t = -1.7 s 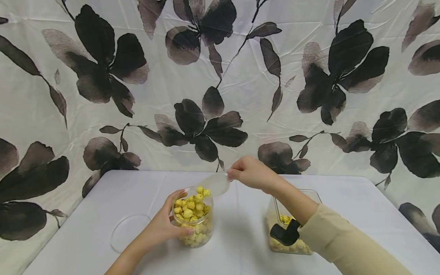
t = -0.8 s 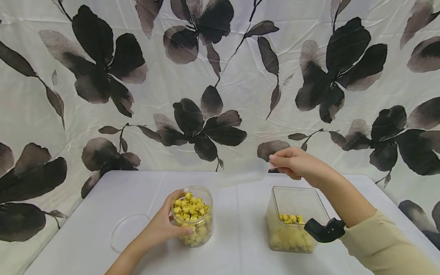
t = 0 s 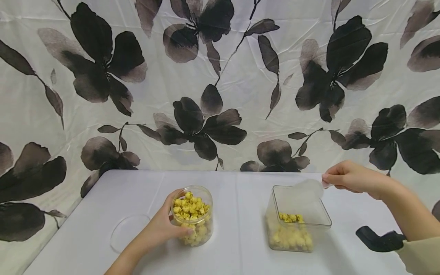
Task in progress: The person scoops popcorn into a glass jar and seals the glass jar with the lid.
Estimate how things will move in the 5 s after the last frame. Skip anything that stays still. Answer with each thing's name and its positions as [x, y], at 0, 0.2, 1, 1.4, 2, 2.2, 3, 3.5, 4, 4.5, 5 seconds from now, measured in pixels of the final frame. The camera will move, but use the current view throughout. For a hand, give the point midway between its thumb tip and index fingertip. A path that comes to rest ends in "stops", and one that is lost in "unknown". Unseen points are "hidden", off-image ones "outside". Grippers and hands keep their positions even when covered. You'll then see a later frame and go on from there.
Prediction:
translucent plastic scoop: [307, 191] [301, 204] [295, 207] [297, 207] [297, 211] stops
left hand: [183, 207] [184, 206] [183, 206] [183, 206] [183, 206] [181, 206] [138, 202] [113, 227] [121, 227] stops
right hand: [312, 182] [306, 192] [299, 197] [303, 192] [288, 177] [279, 176] [236, 178] [209, 204] [196, 208] [192, 205] [191, 207]

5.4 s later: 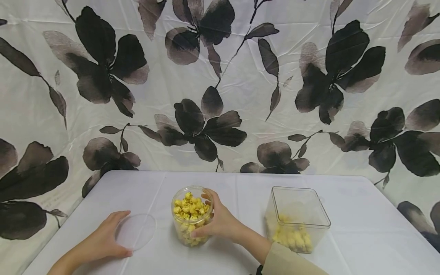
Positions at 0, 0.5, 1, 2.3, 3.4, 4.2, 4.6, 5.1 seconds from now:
clear round jar lid: [135, 231] [141, 228] [147, 215] [169, 192] [192, 200] stops
left hand: [127, 230] [135, 218] [140, 212] [168, 182] [200, 199] [203, 206] [206, 208] [207, 208]

